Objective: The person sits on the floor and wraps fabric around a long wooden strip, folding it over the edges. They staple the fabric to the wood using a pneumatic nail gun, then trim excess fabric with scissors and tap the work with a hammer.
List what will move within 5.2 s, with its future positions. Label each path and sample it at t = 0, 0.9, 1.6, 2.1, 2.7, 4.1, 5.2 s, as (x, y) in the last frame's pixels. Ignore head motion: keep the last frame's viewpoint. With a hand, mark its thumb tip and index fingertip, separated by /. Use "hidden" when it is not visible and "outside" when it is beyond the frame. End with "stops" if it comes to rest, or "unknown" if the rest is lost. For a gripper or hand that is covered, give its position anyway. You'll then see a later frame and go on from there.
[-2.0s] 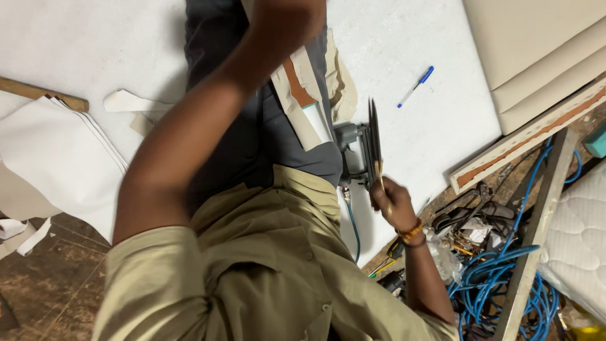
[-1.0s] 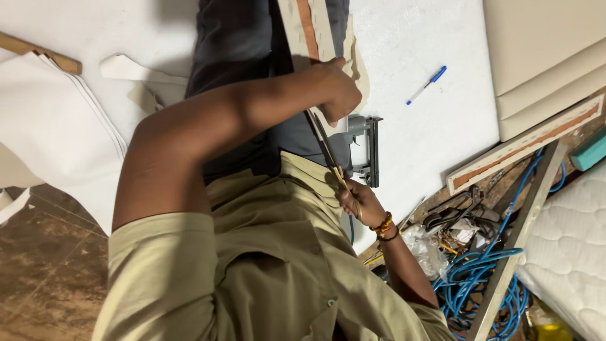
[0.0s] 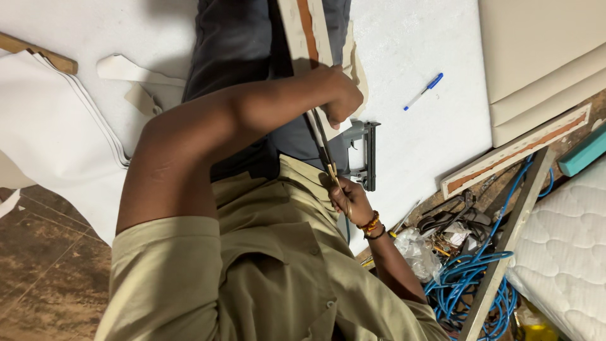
fabric-wrapped wooden strip: (308, 30) (305, 28) outside outside outside outside outside
brass-handled scissors: (328, 161) (336, 158) (337, 170) (327, 147) (310, 142) (382, 133) (387, 123)
tapered beige fabric scrap: hidden hidden hidden hidden (320, 77) hidden (229, 43)
left hand: (333, 128)/(330, 118) (335, 124)/(338, 114) (380, 48)/(373, 46) (343, 47)/(341, 52) (309, 64)/(310, 70) outside outside
right hand: (335, 189)/(334, 199) (337, 184)/(343, 190) (365, 196)/(333, 210) (349, 169)/(327, 187) (329, 163)/(315, 183) (375, 165)/(354, 170) (377, 149)/(356, 158)

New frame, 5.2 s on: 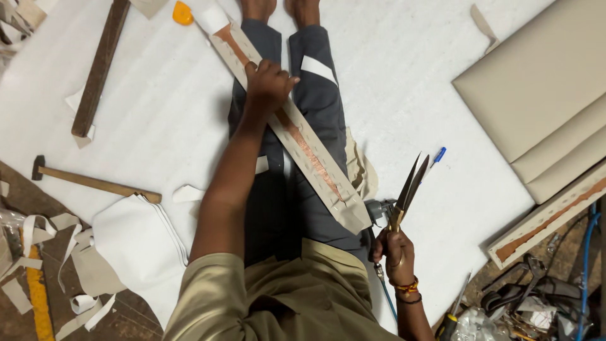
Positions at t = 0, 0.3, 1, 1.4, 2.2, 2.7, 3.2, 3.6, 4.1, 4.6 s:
fabric-wrapped wooden strip: (286, 123) (280, 120) (297, 133) (305, 159) (315, 160) (318, 161) (320, 158) (320, 156) (318, 157) (317, 145)
brass-handled scissors: (401, 207) (405, 207) (393, 225) (378, 279) (366, 271) (365, 268) (366, 265) (364, 264) (364, 264) (363, 272)
left hand: (299, 80)/(286, 78) (298, 150)/(276, 133) (308, 161)/(291, 132) (333, 208)/(332, 190) (343, 227)/(342, 223) (349, 231)/(344, 222) (352, 230)/(350, 218) (352, 228)/(345, 220) (356, 225)/(348, 219) (369, 203)/(363, 200)
right hand: (397, 232)/(381, 243) (401, 230)/(384, 238) (389, 252)/(377, 260) (383, 313)/(382, 322) (374, 307)/(383, 308) (377, 304)/(384, 307) (373, 290)/(383, 299) (371, 292)/(381, 303) (375, 294)/(384, 304) (398, 300)/(374, 325)

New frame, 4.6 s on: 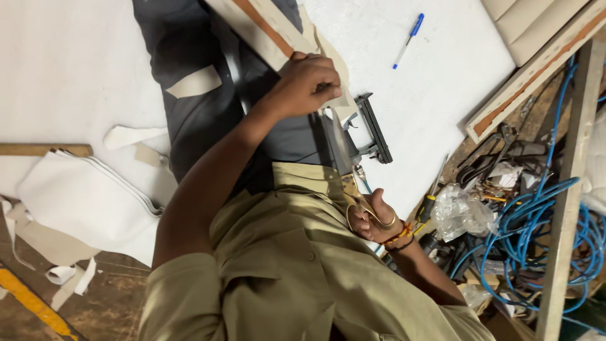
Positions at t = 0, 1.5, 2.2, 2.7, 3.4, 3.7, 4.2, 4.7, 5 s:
fabric-wrapped wooden strip: (265, 28) (264, 22) (265, 21) (249, 5) (226, 19) (228, 25) (230, 23) (230, 21) (227, 19)
brass-handled scissors: (346, 170) (328, 148) (322, 155) (388, 126) (330, 148) (324, 136) (315, 125) stops
jagged beige fabric scrap: hidden hidden (199, 2) (113, 58) (120, 60) stops
left hand: (341, 94)/(334, 92) (338, 91)/(325, 93) outside (311, 82)/(273, 40) (270, 89)/(259, 84) (280, 92)/(270, 93) (283, 93)/(277, 104) stops
right hand: (383, 189)/(363, 217) (361, 150)/(345, 177) (360, 164)/(339, 187) (399, 159)/(379, 167) (353, 174)/(343, 179) (347, 157)/(339, 170) (336, 143)/(333, 164) (332, 144)/(336, 164) (331, 145)/(337, 163)

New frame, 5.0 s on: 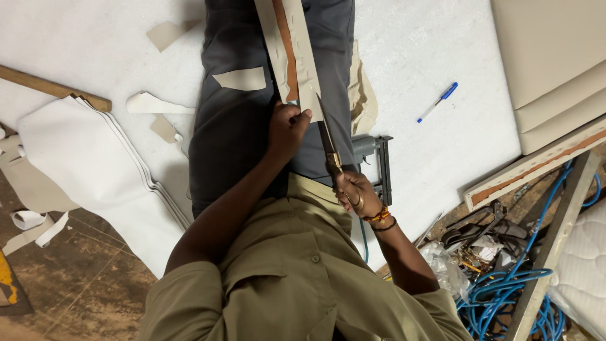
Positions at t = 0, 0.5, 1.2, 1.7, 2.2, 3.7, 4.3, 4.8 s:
fabric-wrapped wooden strip: (285, 33) (281, 34) (292, 29) (290, 24) (287, 15) outside hidden (308, 58)
brass-handled scissors: (331, 153) (354, 152) (351, 113) (350, 108) (348, 111) (400, 74) (401, 84) (401, 84)
small rectangular beige fabric scrap: hidden hidden (353, 86) (350, 79) (351, 73) hidden outside outside
left hand: (309, 114)/(303, 120) (312, 97)/(297, 101) (353, 83)/(343, 71) (360, 73)/(355, 61) (373, 59)/(363, 48) (298, 56)/(301, 58) unknown
right hand: (342, 175)/(341, 193) (347, 184)/(367, 182) (344, 134)/(371, 135) (345, 125)/(365, 131) (335, 132)/(363, 133) (383, 109)/(389, 101) (353, 74)/(368, 53) (289, 77)/(284, 41)

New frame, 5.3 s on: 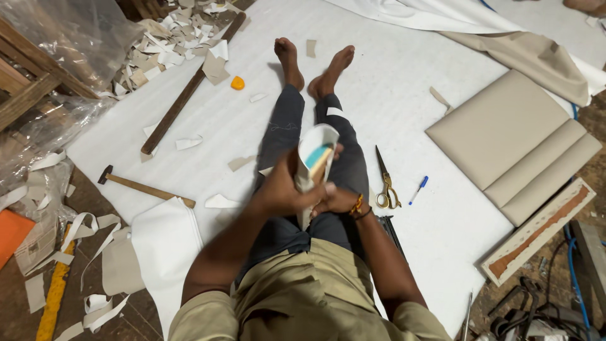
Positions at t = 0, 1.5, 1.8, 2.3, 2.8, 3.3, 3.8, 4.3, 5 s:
fabric-wrapped wooden strip: (315, 172) (380, 236) (377, 240) (376, 240) (371, 246) (374, 241) (370, 246) (351, 232) (298, 188)
left hand: (329, 189)/(331, 143) (443, 288)/(448, 278) (442, 296)/(440, 291) (433, 298)/(431, 294) (410, 319)/(419, 299) (417, 313)/(433, 293) (402, 320)/(416, 281) (336, 249)/(364, 193) (307, 204)/(322, 161)
right hand: (311, 211)/(305, 200) (464, 296)/(476, 301) (464, 317)/(468, 321) (436, 312)/(453, 311) (438, 318)/(446, 329) (442, 318)/(449, 331) (427, 291)/(429, 299) (373, 213)/(373, 226) (321, 190)/(330, 204)

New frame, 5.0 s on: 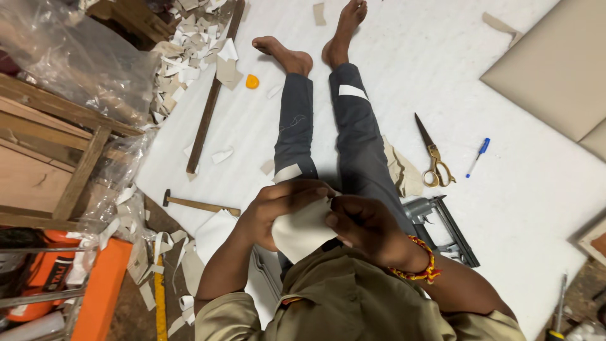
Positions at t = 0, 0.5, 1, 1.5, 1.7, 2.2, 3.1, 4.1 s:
fabric-wrapped wooden strip: (301, 225) (295, 169) (299, 149) (298, 151) (303, 155) (310, 165) (309, 170) (299, 173)
grey pneumatic nail gun: (440, 227) (440, 227) (440, 227) (440, 227) (440, 227) (440, 227) (394, 179) (329, 155)
left hand: (314, 242)/(319, 194) (301, 178)/(308, 140) (270, 161)/(311, 122) (281, 155)/(309, 118) (290, 161)/(316, 124) (288, 162)/(309, 130) (296, 162)/(301, 129) (288, 158)/(280, 132)
right hand: (330, 219)/(343, 232) (314, 159)/(317, 167) (313, 146)/(312, 150) (310, 133)/(307, 136) (316, 138)/(312, 142) (404, 184)/(414, 183) (385, 204)/(388, 191) (336, 189)/(340, 166)

